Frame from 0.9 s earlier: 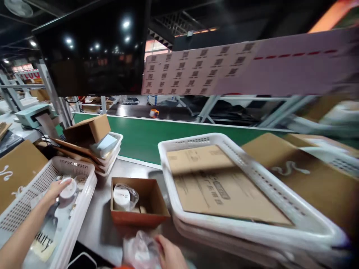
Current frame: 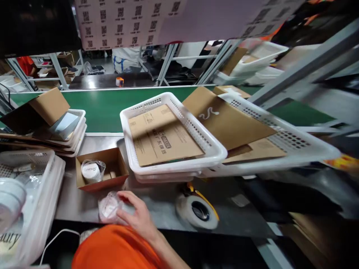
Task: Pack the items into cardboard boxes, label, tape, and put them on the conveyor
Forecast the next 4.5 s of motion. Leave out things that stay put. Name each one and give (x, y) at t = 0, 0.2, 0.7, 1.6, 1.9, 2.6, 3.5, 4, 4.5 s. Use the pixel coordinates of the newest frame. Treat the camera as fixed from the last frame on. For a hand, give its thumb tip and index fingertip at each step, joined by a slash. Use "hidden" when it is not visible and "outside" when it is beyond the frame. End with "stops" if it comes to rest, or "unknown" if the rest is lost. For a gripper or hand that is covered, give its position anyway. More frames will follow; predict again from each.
white round jar: hidden (100, 213) (119, 214) (113, 219) (108, 217) (108, 215) (99, 216) (103, 210) hidden
clear plastic bag: (112, 208) (113, 210) (115, 214) (111, 221) (108, 219) (109, 211) (102, 214) (102, 205) (99, 203)
right hand: (117, 214)/(116, 195) (111, 233)/(111, 188) (129, 222)/(115, 204) (113, 212)/(115, 205) (115, 213)/(113, 204) (115, 205)/(119, 210) (120, 203)/(113, 201) (100, 225)/(102, 202) (105, 211)/(98, 195)

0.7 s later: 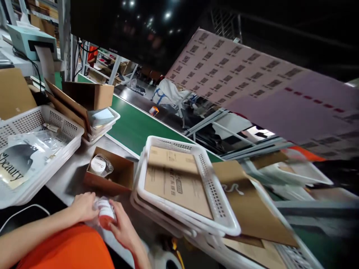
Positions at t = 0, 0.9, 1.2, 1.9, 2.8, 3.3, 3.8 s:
white round jar: (105, 212) (97, 212) (94, 208) (94, 206) (89, 202) (93, 200) hidden
clear plastic bag: (102, 209) (95, 214) (94, 210) (97, 204) (92, 202) (93, 195) (93, 191)
left hand: (98, 208)/(95, 202) (91, 197)/(96, 199) (89, 194)/(94, 196) (88, 197)/(91, 195) (80, 193)/(82, 198) (90, 193)/(92, 197) (92, 197)/(94, 202)
right hand: (111, 225)/(107, 202) (101, 207)/(103, 203) (101, 209)/(102, 201) (104, 203)/(103, 209) (111, 204)/(105, 198) (82, 210)/(94, 193) (92, 201)/(95, 185)

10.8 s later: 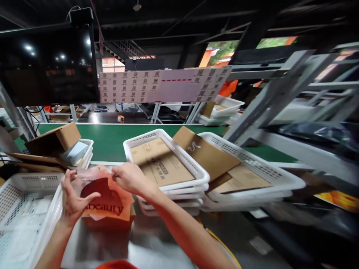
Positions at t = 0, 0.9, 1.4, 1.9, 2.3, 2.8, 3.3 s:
small open cardboard box: (109, 217) (106, 206) (106, 203) (106, 200) (111, 199) (109, 204) (112, 208)
flat beauty packet with black print: (103, 196) (106, 206) (101, 208) (104, 205) (110, 203) (110, 207) hidden
left hand: (92, 187)/(70, 170) (85, 201)/(88, 198) unknown
right hand: (115, 177)/(113, 179) (117, 197)/(115, 199) (111, 202)/(108, 205) (105, 197)/(105, 195) (105, 210)/(105, 205) (114, 235)/(119, 210) (120, 206)/(131, 188)

